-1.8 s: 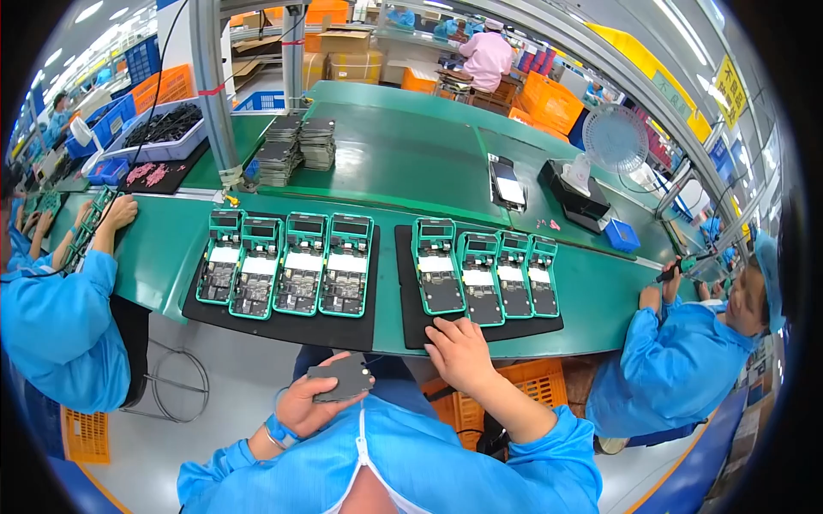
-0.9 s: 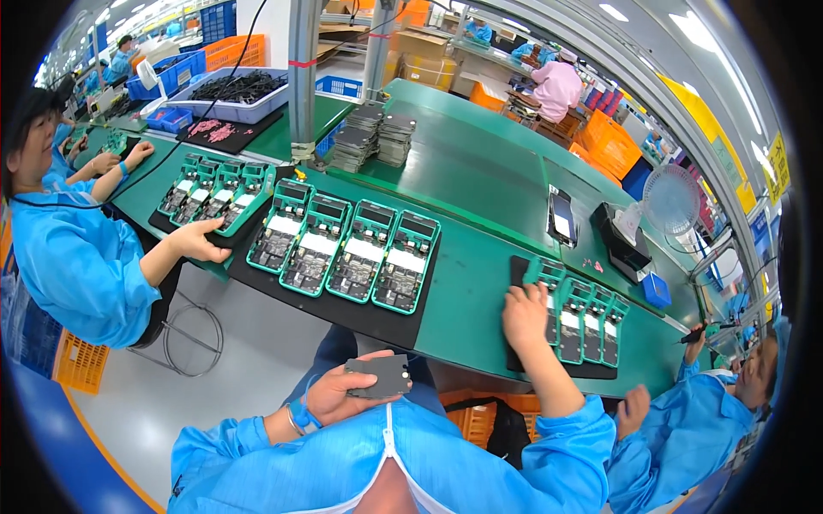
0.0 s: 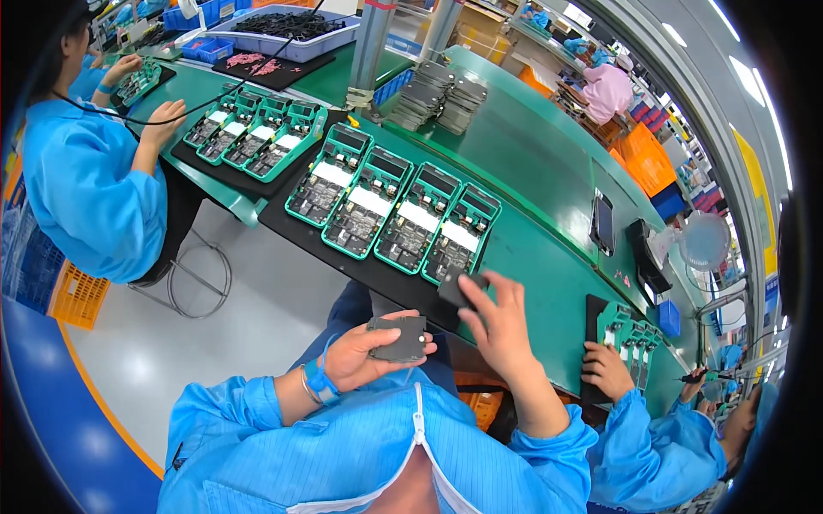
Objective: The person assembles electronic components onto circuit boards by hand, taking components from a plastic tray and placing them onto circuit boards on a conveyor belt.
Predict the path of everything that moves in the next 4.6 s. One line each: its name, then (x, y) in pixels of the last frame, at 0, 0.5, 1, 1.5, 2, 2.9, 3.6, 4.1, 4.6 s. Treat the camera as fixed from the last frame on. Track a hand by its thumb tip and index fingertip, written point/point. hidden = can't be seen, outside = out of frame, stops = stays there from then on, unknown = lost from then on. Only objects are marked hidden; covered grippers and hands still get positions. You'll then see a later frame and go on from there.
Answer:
black mat with four green device housings: (387, 216) (387, 216) (387, 216) (404, 226) (499, 279) stops
stack of dark gray plates: (397, 338) (387, 335) (346, 304) (359, 312) (476, 350) (485, 350) (467, 350) (451, 359) (443, 357)
dark gray plate: (460, 288) (450, 265) (553, 327) stops
dark gray plate: hidden hidden hidden hidden hidden hidden (483, 349) (488, 301) (482, 298)
left hand: (397, 333)/(418, 316) (381, 334)/(407, 313) (338, 303)/(364, 287) (353, 312)/(379, 296) (478, 347)/(492, 337) (489, 351)/(496, 343) (470, 345)/(480, 339) (455, 357)/(469, 348) (445, 358)/(458, 344)
right hand: (464, 317)/(462, 284) (447, 297)/(445, 265) (473, 287)/(490, 266) (494, 274)/(493, 260) (577, 338)/(585, 324) (524, 332)/(527, 310) (487, 377)/(488, 345) (494, 326)/(497, 304) (479, 328)/(490, 301)

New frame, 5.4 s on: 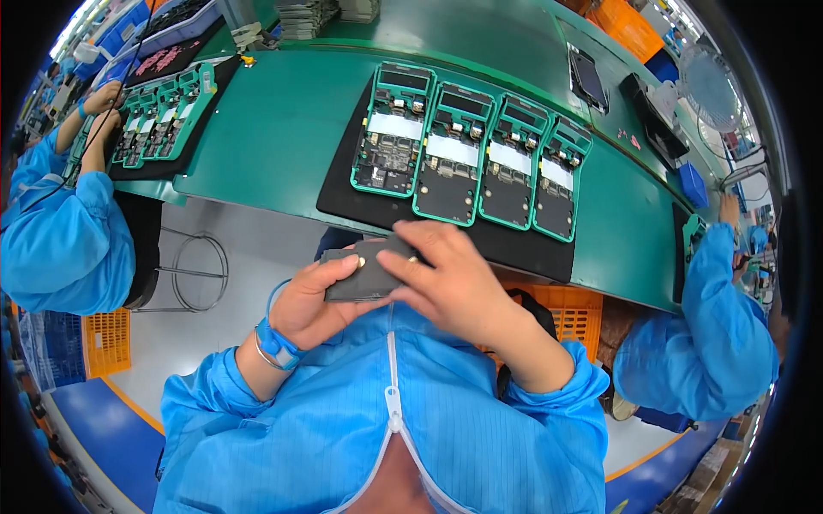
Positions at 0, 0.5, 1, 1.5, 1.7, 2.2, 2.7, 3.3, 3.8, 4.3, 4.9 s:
black mat with four green device housings: (463, 164) (463, 164) (463, 164) (463, 164) (480, 167) (624, 222) (635, 222) (659, 235) stops
black mat with four green device housings: (167, 122) (167, 122) (167, 122) (167, 122) (167, 122) (167, 122) (167, 122) (167, 122) (168, 115) (265, 137) (421, 154)
stack of dark gray plates: (360, 274) (363, 299) (329, 285) (314, 147) (324, 139) (550, 179) (506, 206) (211, 328) (209, 324) (239, 323) (405, 270)
dark gray plate: (390, 261) (390, 165) (391, 172) (391, 172) (391, 172) (391, 172) (391, 172) hidden hidden hidden hidden
left hand: (352, 261)/(381, 246) (359, 289)/(394, 283) (320, 279)/(356, 262) (313, 134)/(323, 125) (324, 128)/(334, 122) (559, 170)/(558, 166) (509, 194)/(528, 195) (201, 332)/(225, 296) (197, 327)/(223, 292) (229, 328)/(258, 291) (400, 274)/(432, 245)
right hand: (402, 298)/(388, 258) (393, 190)/(378, 163) (378, 228)/(384, 173) (430, 266)/(436, 240) (446, 263)/(454, 240) (605, 283)/(612, 284) (620, 286)/(628, 281) (198, 154)/(209, 148) (177, 136)/(180, 143) (357, 165)/(370, 182) (512, 283)/(529, 248)

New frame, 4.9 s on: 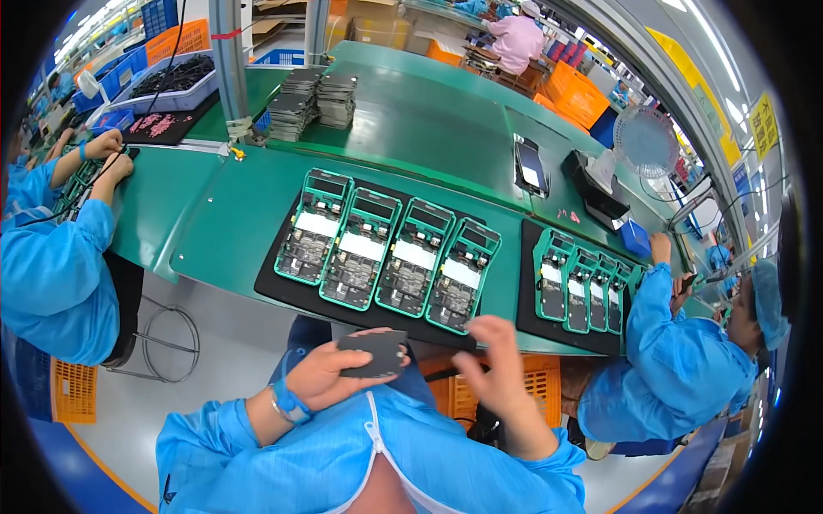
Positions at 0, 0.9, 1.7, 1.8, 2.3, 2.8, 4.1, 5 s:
stack of dark gray plates: (373, 355) (384, 360) (372, 359) (363, 350) (360, 359) (328, 349) (271, 351) (259, 358)
dark gray plate: hidden hidden (390, 354) (395, 333) (395, 292) stops
dark gray plate: hidden hidden hidden hidden hidden (365, 331) hidden (419, 285)
left hand: (370, 358)/(392, 334) (384, 354)/(405, 342) (365, 350)/(387, 341) (356, 339)/(380, 332) (351, 346)/(381, 343) (316, 337)/(344, 327) (263, 342)/(290, 326) (249, 352)/(275, 332)
right hand: (460, 357)/(470, 329) (452, 332)/(448, 309) (398, 388)/(386, 358) (407, 358)/(398, 331) (405, 323)/(398, 297) (364, 366)/(347, 336) (310, 301)/(295, 276) (318, 369)/(307, 345)

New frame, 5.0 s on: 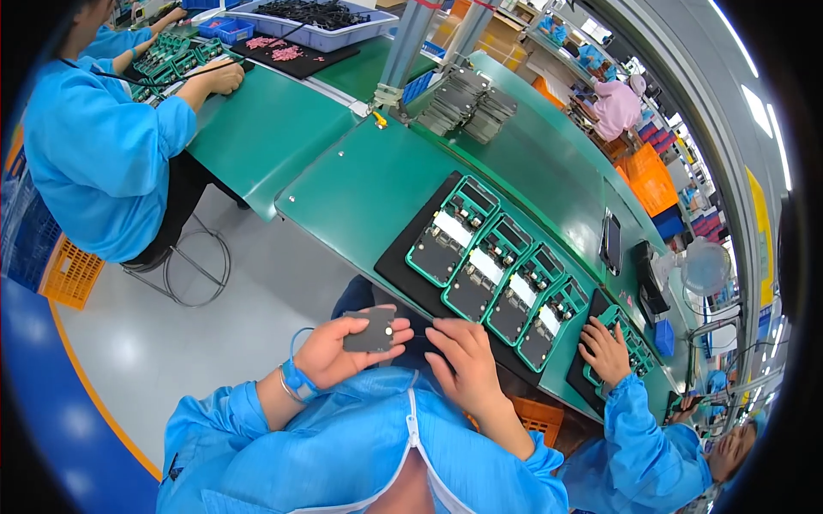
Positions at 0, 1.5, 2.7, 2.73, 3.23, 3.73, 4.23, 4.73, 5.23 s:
black mat with four green device housings: (492, 279) (561, 309) (639, 355) stops
black mat with four green device housings: (177, 67) (177, 67) (177, 67) (177, 67) (310, 127) (455, 235) (490, 258) stops
stack of dark gray plates: (369, 330) (475, 281) (374, 344) (359, 346) (296, 354) (343, 355) (476, 364) (478, 367) (468, 364)
dark gray plate: hidden hidden hidden hidden hidden hidden (518, 382) (552, 323) (546, 313)
left hand: (365, 322)/(392, 311) (477, 272)/(489, 261) (373, 328)/(397, 320) (354, 332)/(381, 325) (279, 344)/(314, 331) (336, 357)/(364, 343) (477, 353)/(489, 353) (481, 347)/(496, 359) (468, 343)/(482, 355)
right hand: (430, 358)/(432, 333) (549, 379)/(559, 372) (479, 317)/(489, 291) (463, 305)/(471, 279) (360, 182)/(352, 185) (521, 298)/(517, 303) (521, 379)/(537, 357) (540, 346)/(547, 324) (535, 337)/(536, 317)

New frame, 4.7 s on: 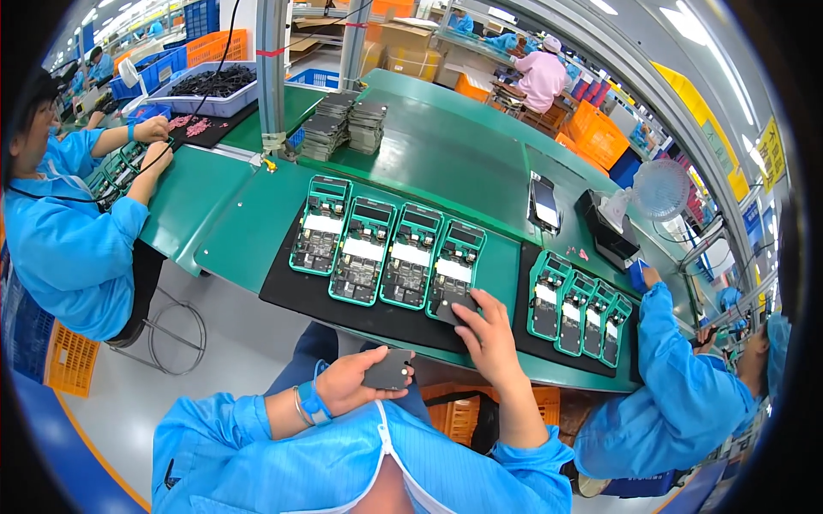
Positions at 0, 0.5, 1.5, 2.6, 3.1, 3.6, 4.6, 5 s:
stack of dark gray plates: (387, 369) (377, 368) (371, 365) hidden hidden hidden hidden hidden
dark gray plate: hidden hidden (383, 363) (402, 289) stops
left hand: (382, 348)/(409, 357) (370, 347)/(393, 356) (370, 362)/(391, 353) (352, 381)/(355, 373) (329, 364)/(334, 363) (337, 382)/(335, 370) (336, 373)/(338, 374) (331, 363)/(340, 374)
right hand: (458, 333)/(455, 309) (452, 325)/(445, 304) (391, 382)/(380, 347) (400, 331)/(404, 294) (427, 334)/(443, 296) (412, 317)/(442, 273) (387, 323)/(402, 295) (385, 324)/(397, 298)

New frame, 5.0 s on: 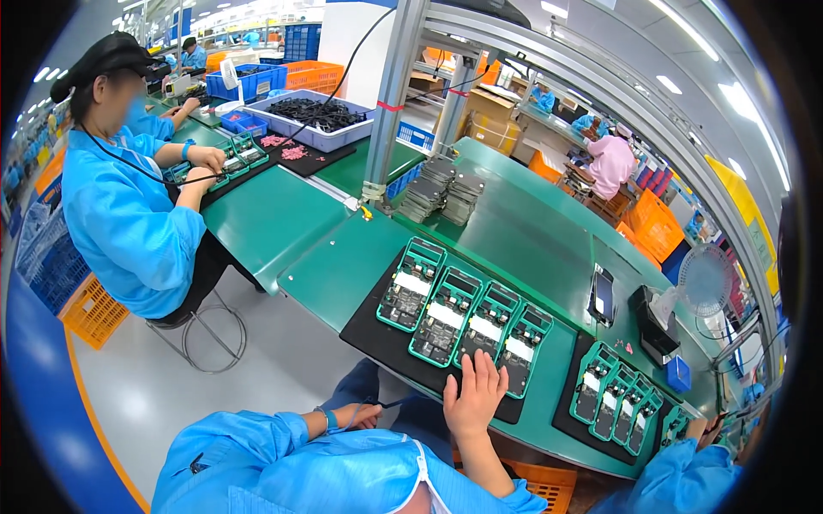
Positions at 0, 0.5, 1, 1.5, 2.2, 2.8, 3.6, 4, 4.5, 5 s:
stack of dark gray plates: (467, 186) (467, 186) (467, 186) (467, 186) (467, 186) (467, 186) (467, 186) (464, 180) (488, 242) (415, 429)
left hand: (380, 407)/(381, 418) (334, 361)/(392, 387) (413, 362)/(402, 318) (405, 366)/(400, 323) (405, 362)/(402, 328) (408, 354)/(402, 317) (403, 355)/(402, 317) (403, 354)/(399, 316) (392, 359)/(393, 328) (408, 412)/(436, 414)
right hand: (451, 380)/(468, 360) (449, 380)/(466, 361) (446, 383)/(465, 363) (457, 386)/(468, 370) (453, 380)/(469, 359) (448, 378)/(468, 355) (459, 198)/(466, 167) (461, 198)/(464, 172) (486, 271)/(488, 222) (415, 449)/(420, 404)

